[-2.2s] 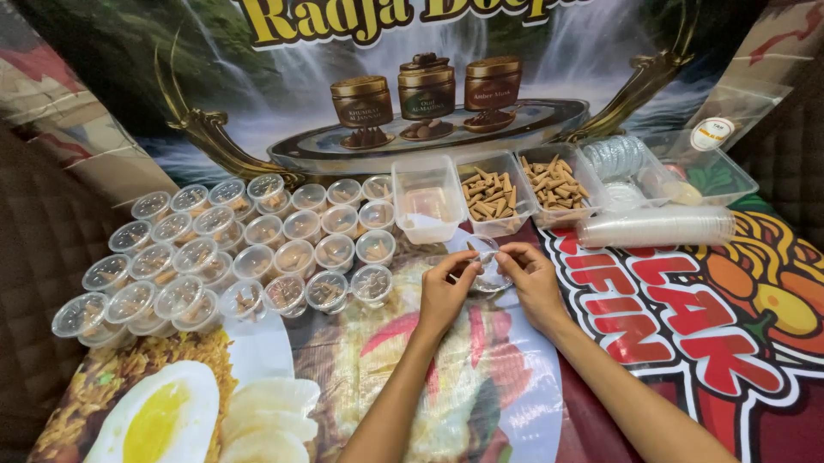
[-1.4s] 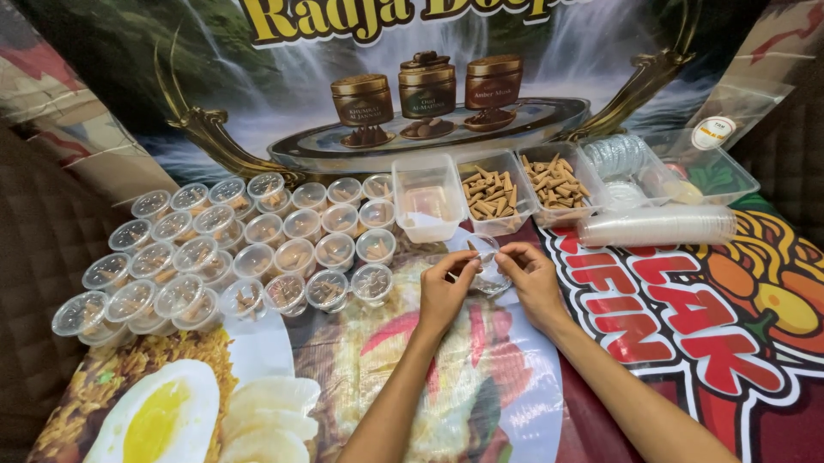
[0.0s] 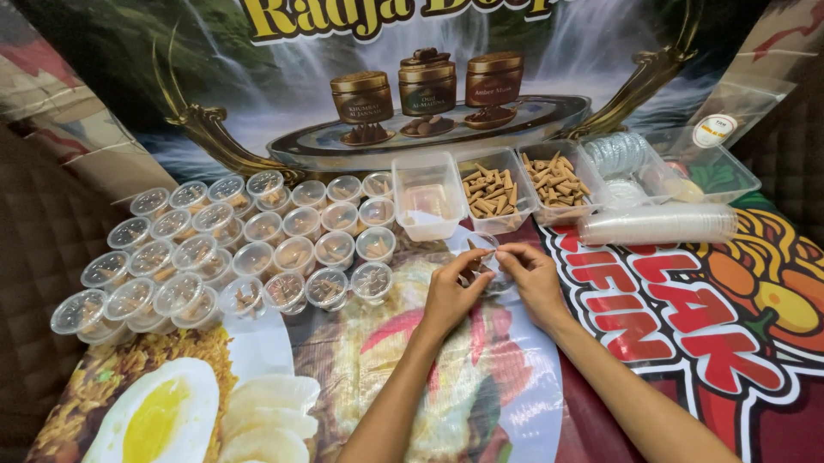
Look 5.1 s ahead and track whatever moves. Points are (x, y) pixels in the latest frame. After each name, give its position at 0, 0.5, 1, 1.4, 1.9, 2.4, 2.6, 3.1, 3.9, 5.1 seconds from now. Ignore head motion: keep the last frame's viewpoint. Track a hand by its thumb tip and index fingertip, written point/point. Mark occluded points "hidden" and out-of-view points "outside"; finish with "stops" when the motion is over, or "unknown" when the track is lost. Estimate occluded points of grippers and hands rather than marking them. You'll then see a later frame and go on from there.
clear round plastic lid: (492, 270) (492, 273) (489, 269) (492, 273) (491, 271) (499, 263) (519, 248) (484, 261) (476, 261) (473, 254)
left hand: (495, 273)/(491, 252) (487, 265)/(489, 257) (479, 263)/(480, 254) (495, 273)/(493, 255) (482, 263)/(483, 256) (482, 261)/(476, 250) (489, 276)/(477, 261) (488, 277)/(480, 250) (483, 273)/(470, 244) (478, 262)/(469, 236)
right hand: (499, 253)/(496, 246) (494, 257)/(490, 248) (499, 252)/(499, 245) (492, 258)/(493, 250) (498, 254)/(494, 241) (515, 243)/(518, 243) (540, 238)/(545, 233) (492, 259)/(485, 233) (483, 266)/(475, 241) (490, 251)/(497, 246)

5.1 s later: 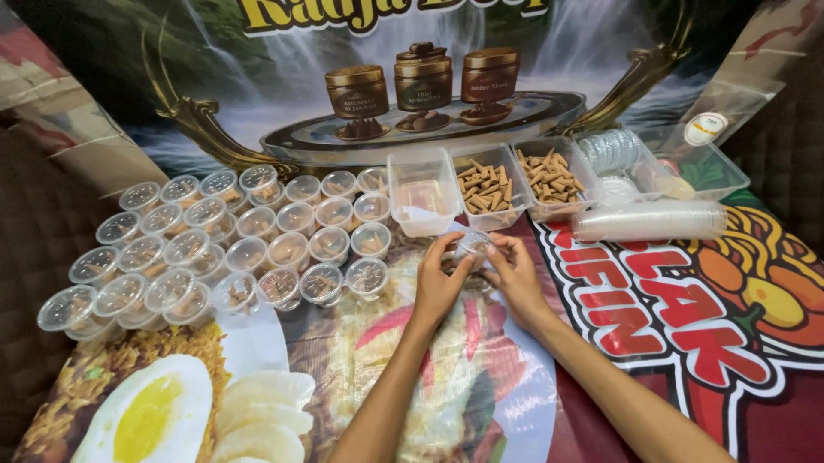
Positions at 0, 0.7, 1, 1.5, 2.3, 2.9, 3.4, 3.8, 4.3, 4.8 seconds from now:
right hand: (486, 248)/(492, 242) (473, 265)/(485, 240) (475, 265)/(484, 239) (474, 270)/(485, 240) (470, 274)/(481, 244) (475, 270)/(483, 248) (470, 277)/(480, 238) (476, 269)/(483, 248) stops

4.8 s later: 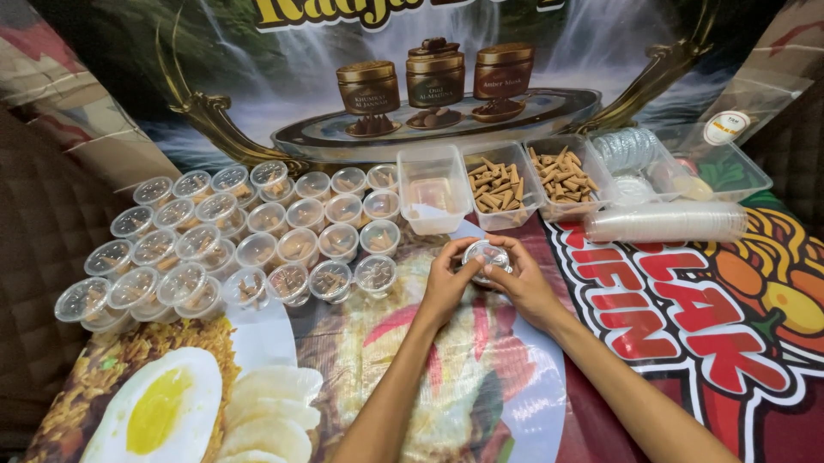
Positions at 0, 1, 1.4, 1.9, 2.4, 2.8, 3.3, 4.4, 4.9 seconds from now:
left hand: (486, 260)/(480, 238) (482, 262)/(480, 233) (469, 246)/(468, 235) (481, 262)/(471, 229) (480, 259)/(479, 233) (476, 259)/(473, 233) (479, 255)/(482, 236) (477, 252)/(469, 232) (473, 247)/(476, 237)
right hand: (484, 267)/(492, 241) (482, 269)/(492, 244) (483, 270)/(491, 250) (483, 269)/(490, 247) (479, 274)/(490, 247) (481, 270)/(489, 247) (472, 284)/(485, 249) (485, 271)/(490, 251) (478, 283)/(486, 251)

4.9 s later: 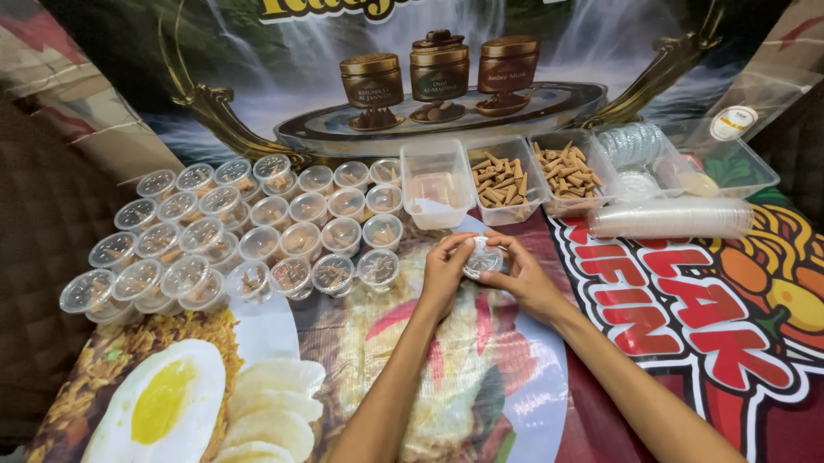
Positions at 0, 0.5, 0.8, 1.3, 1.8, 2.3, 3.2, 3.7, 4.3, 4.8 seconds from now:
clear plastic cup with incense cones: (483, 262) (482, 259) (485, 261) (467, 243) (294, 213) (261, 204) stops
clear round plastic lid: (483, 257) (481, 253) (485, 255) (468, 236) (291, 204) (256, 196) stops
left hand: (475, 240)/(479, 231) (467, 235)/(470, 232) (487, 255)/(484, 231) (452, 219)/(455, 220) (281, 215)/(273, 204) (259, 217)/(249, 202) (465, 237)/(459, 226) (609, 246)/(607, 216) (598, 242)/(611, 218) (599, 244)/(609, 215)
right hand: (480, 276)/(489, 245) (484, 272)/(489, 243) (481, 279)/(489, 235) (468, 264)/(471, 225) (288, 220)/(290, 194) (265, 214)/(263, 191) (465, 235)/(454, 217) (620, 251)/(623, 221) (625, 250)/(634, 220) (628, 245)/(637, 219)

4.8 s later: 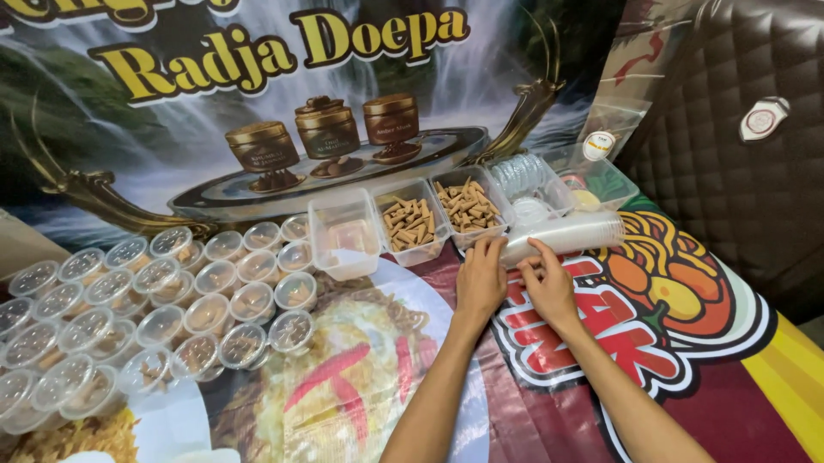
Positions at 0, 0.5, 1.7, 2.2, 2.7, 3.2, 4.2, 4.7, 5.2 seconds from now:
small clear plastic cup: (503, 253) (443, 279) (391, 289) (396, 285) stops
left hand: (502, 269)/(505, 241) (457, 291)/(453, 251) (399, 310)/(383, 267) stops
right hand: (526, 267)/(529, 241) (524, 269)/(530, 241) (397, 237)/(418, 253) (395, 240)/(417, 254) (407, 232)/(413, 236) (400, 284)/(403, 284) (406, 239)/(408, 236) (383, 240)/(405, 260) (387, 235)/(398, 236)

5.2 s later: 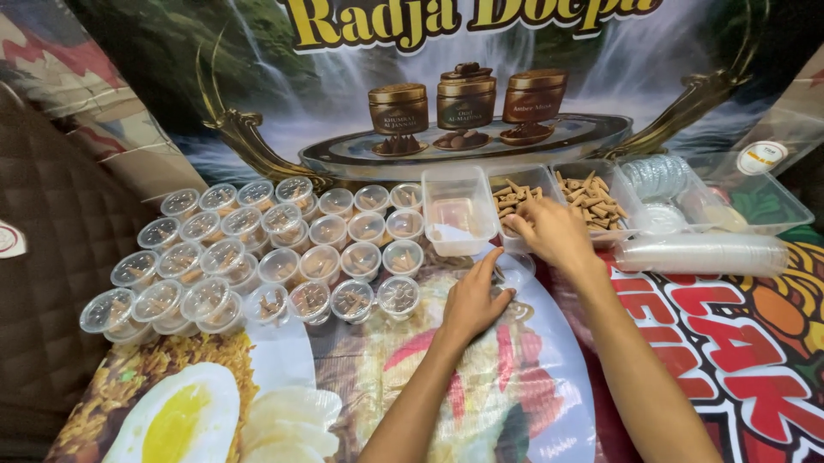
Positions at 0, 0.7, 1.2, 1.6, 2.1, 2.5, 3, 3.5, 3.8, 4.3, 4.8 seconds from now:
right hand: (509, 216)/(516, 219) (511, 269)/(501, 251) (512, 269)/(500, 253) (551, 225)/(551, 218) (515, 213)/(522, 231) (516, 214)/(523, 233) (514, 213)/(519, 230) (511, 213)/(522, 235) (502, 220)/(520, 247) (517, 215)/(529, 214) (520, 271)/(508, 258)

